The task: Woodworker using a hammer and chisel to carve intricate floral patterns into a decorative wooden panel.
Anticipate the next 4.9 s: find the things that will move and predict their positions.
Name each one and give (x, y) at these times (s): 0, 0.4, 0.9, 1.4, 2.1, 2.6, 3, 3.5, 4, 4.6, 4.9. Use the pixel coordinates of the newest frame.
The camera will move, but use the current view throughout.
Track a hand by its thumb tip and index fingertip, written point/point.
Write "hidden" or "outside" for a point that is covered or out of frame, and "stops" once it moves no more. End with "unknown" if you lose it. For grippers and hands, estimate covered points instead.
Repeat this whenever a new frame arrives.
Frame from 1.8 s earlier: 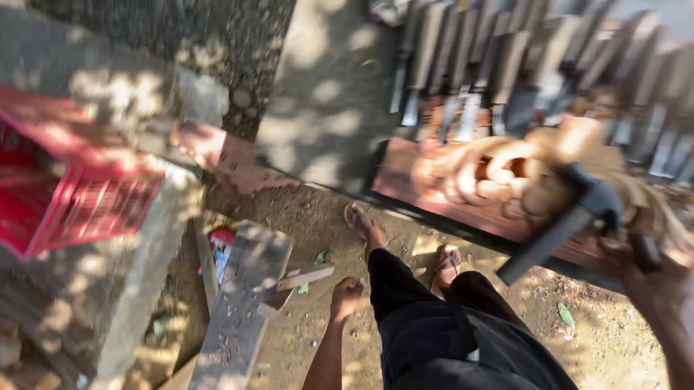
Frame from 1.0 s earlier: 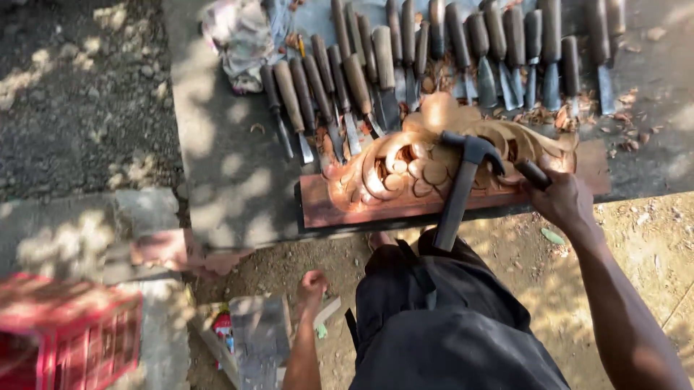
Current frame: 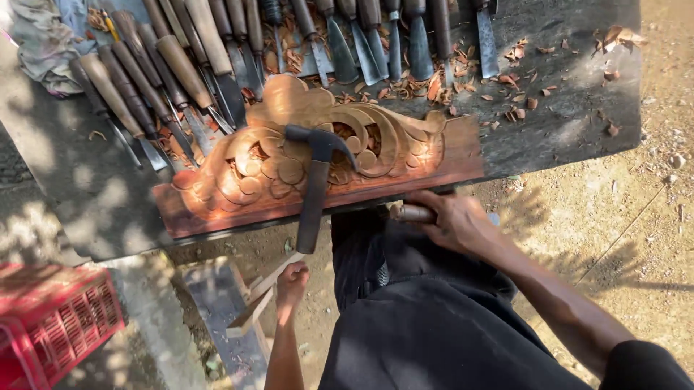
claw hammer with dark wooden handle: (317, 177) (317, 177) (330, 164) (327, 266) (376, 308) (380, 304) (379, 300) (364, 259) (367, 256) (378, 268) (385, 258)
wood-handled carving chisel: (432, 216) (447, 211) (435, 208) (436, 190) (408, 172) (409, 169) (411, 165) (416, 165) (438, 173) (420, 175) (419, 174)
left hand: (303, 271)/(302, 266) (355, 258)/(351, 247) (343, 196)/(317, 168) (380, 236)/(361, 229) (430, 250)/(407, 256) (433, 243)/(411, 250) (431, 246)/(412, 252) (397, 233)/(381, 238) (404, 229)/(393, 239) (427, 235)/(412, 254) (443, 229)/(419, 242)
right hand: (413, 230)/(404, 203) (432, 224)/(418, 192) (425, 221)/(415, 213) (446, 224)/(438, 214) (406, 198)/(405, 185) (406, 194)/(407, 184) (411, 187)/(406, 184) (415, 161)/(408, 177) (431, 192)/(439, 187) (409, 184)/(419, 187) (407, 180)/(418, 186)

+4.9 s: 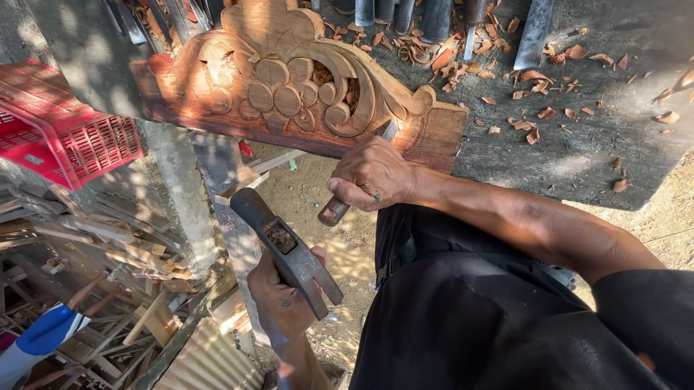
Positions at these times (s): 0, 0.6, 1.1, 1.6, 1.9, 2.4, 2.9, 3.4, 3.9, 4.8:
claw hammer with dark wooden handle: (286, 249) (255, 304) (306, 240) (285, 256) (232, 336) (295, 242) (203, 337) (215, 227) (291, 202) (273, 213)
wood-handled carving chisel: (356, 179) (365, 163) (367, 182) (361, 173) (365, 168) (367, 169) (363, 169) (346, 126) (349, 130) (359, 126)
left hand: (317, 264)/(306, 257) (273, 275)/(266, 271) (331, 246)/(318, 252) (315, 258)/(309, 259) (275, 273)/(272, 298) (327, 246)/(312, 239) (227, 296)/(210, 308) (273, 239)/(249, 222) (317, 220)/(311, 215) (314, 238)/(297, 222)
right hand: (334, 184)/(354, 189) (350, 149)/(363, 169) (349, 188)/(369, 189) (341, 171)/(364, 177) (347, 163)/(369, 171) (352, 180)/(373, 183) (344, 162)/(366, 172) (349, 135)/(336, 123) (340, 136)/(337, 129) (346, 131)/(354, 131)

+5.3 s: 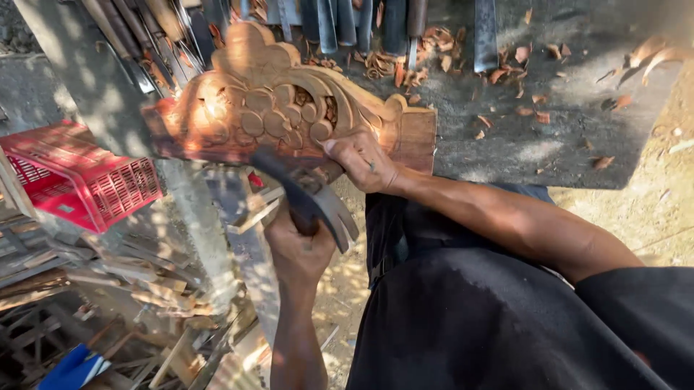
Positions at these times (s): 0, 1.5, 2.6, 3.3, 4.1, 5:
claw hammer with dark wooden handle: (304, 203) (257, 142) (477, 210) (430, 206) (400, 198) (414, 173)
wood-handled carving chisel: (338, 165) (448, 125) hidden hidden hidden hidden
left hand: (323, 208)/(311, 194) (269, 163)/(254, 154) (488, 261)/(571, 229) (411, 219)/(506, 205) (414, 219)/(469, 204) (431, 177)/(509, 178)
right hand: (329, 145)/(343, 153) (491, 84)/(440, 144) (448, 138)/(445, 117) (418, 133)/(422, 131) (293, 142)/(314, 109) (469, 160)/(450, 160)

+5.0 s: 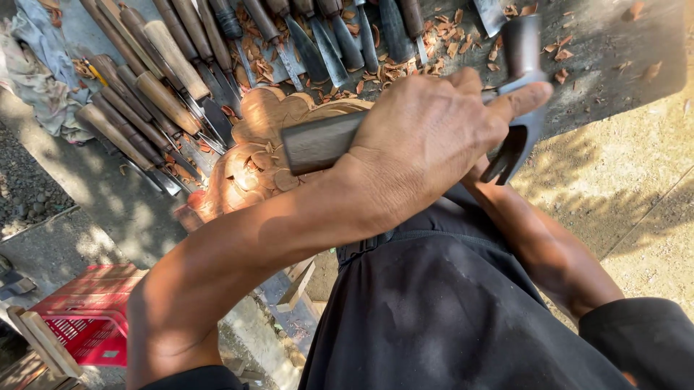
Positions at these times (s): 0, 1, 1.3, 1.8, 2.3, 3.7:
claw hammer with dark wooden handle: (461, 114) (296, 244) (262, 278) (307, 260) (345, 245) (357, 235)
wood-handled carving chisel: hidden (374, 202) (377, 189) (376, 184) (372, 184) (391, 188)
left hand: (479, 114)/(564, 68) (330, 252)/(317, 251) (331, 273)/(306, 273) (326, 372)/(310, 360) (374, 264)/(366, 262) (375, 259)/(364, 262)
right hand: (494, 116)/(472, 128) (349, 220)/(371, 222) (359, 189)/(376, 202) (362, 170)/(373, 190) (364, 164)/(373, 179) (376, 186)/(394, 194)

